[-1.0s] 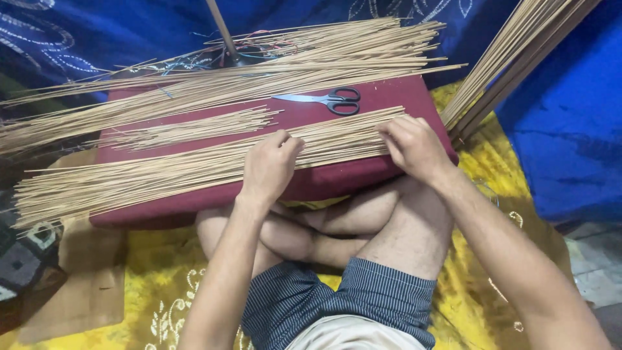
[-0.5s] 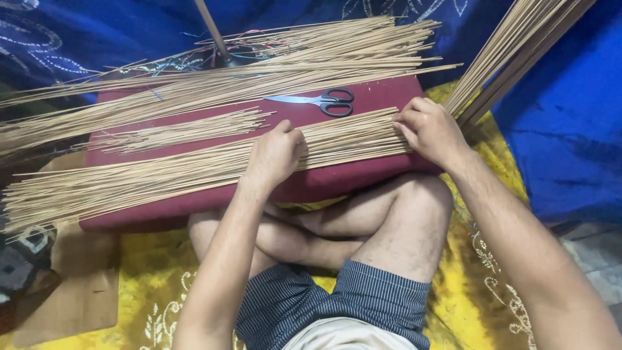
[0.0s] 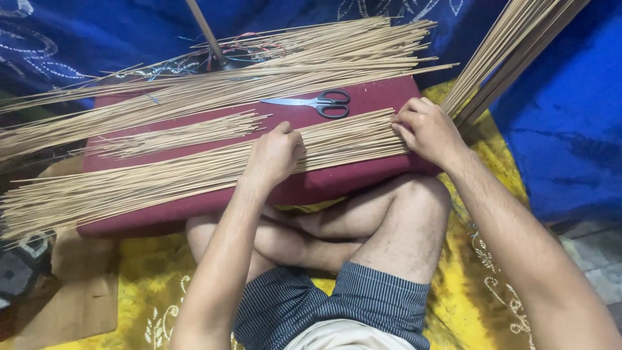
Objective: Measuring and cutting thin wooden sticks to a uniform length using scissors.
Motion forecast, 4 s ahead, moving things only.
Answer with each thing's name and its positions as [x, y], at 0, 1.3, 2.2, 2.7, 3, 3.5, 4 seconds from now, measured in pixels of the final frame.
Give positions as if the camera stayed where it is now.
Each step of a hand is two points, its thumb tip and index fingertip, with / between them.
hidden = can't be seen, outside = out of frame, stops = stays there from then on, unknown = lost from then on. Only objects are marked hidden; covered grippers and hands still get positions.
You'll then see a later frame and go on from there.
pair of long thin wooden sticks: hidden [212, 259] [205, 286] [202, 287] [195, 289] [193, 285] [195, 233]
left hand: [295, 149]/[296, 147] [279, 227]/[286, 227] [282, 242]/[288, 246] [282, 243]/[286, 251] [280, 243]/[284, 253] [275, 243]/[278, 254] [294, 205]/[291, 213]
right hand: [397, 128]/[396, 123] [377, 181]/[388, 165] [366, 203]/[372, 190] [363, 202]/[370, 188] [364, 201]/[368, 191] [368, 202]/[371, 191] [320, 200]/[317, 184]

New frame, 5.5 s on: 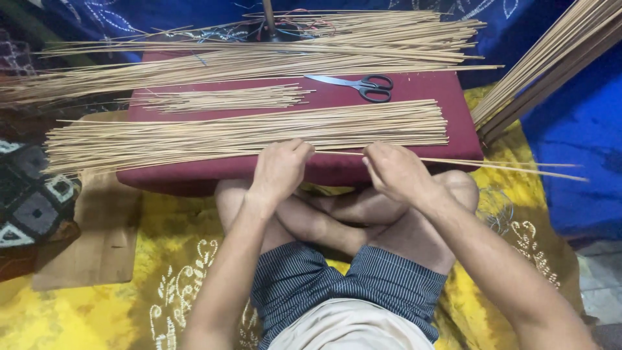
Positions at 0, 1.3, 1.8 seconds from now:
pair of long thin wooden sticks: [374, 156] [422, 193] [375, 183]
left hand: [304, 154]/[307, 156] [261, 127]/[268, 112] [272, 123]/[279, 108]
right hand: [369, 162]/[371, 160] [360, 167]/[355, 169] [349, 167]/[345, 178]

